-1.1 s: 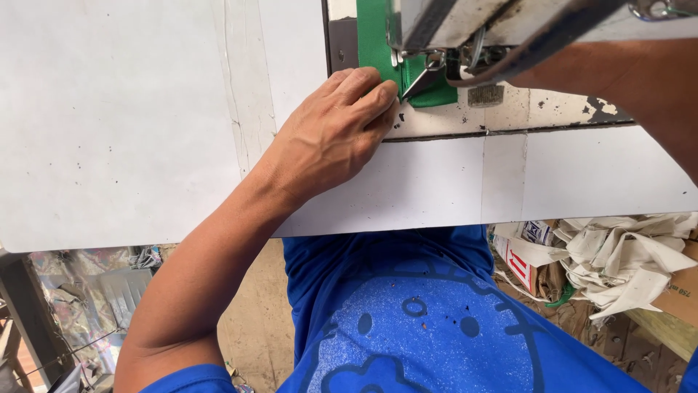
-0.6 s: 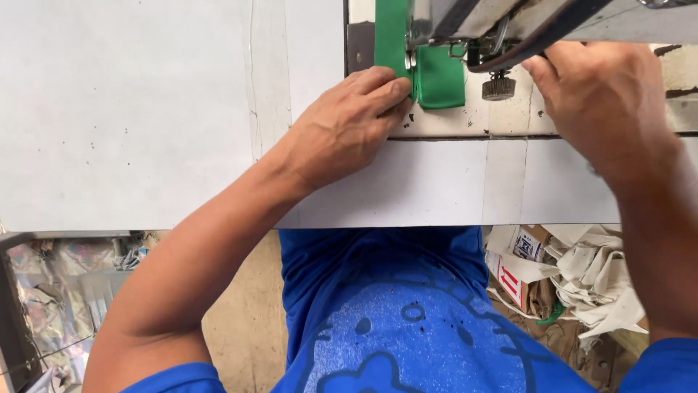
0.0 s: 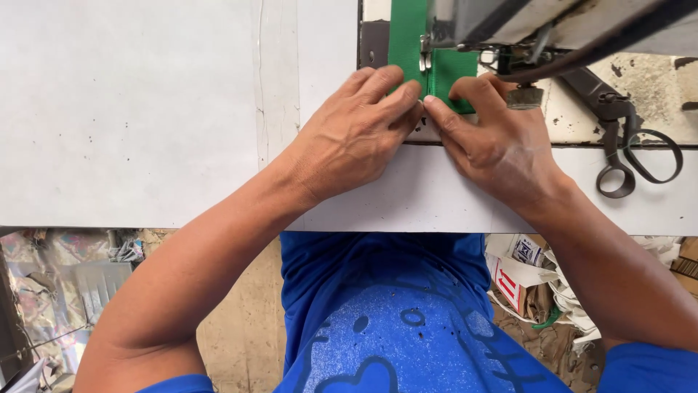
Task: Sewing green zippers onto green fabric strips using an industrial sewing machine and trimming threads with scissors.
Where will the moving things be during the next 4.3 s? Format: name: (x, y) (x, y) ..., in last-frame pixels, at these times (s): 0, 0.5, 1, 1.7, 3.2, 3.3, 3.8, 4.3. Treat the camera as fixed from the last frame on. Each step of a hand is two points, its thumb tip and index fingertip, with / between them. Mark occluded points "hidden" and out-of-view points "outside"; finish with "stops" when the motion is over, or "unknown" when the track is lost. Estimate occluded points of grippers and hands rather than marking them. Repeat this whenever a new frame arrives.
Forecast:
green fabric strip with zipper: (420, 49) (415, 43) (424, 43) (428, 43) (291, 59) (290, 60) (285, 61) (278, 70)
left hand: (413, 114)/(409, 106) (414, 94)/(413, 89) (409, 81)/(408, 79) (398, 78)/(419, 71) (396, 96)/(386, 97) (398, 91)/(385, 96) (404, 98)/(402, 95) (402, 107)/(401, 102)
right hand: (438, 114)/(425, 101) (437, 108)/(429, 83) (442, 95)/(442, 78) (448, 94)/(446, 78) (429, 132)/(435, 108) (419, 140)/(432, 103) (401, 157)/(423, 99) (398, 169)/(423, 109)

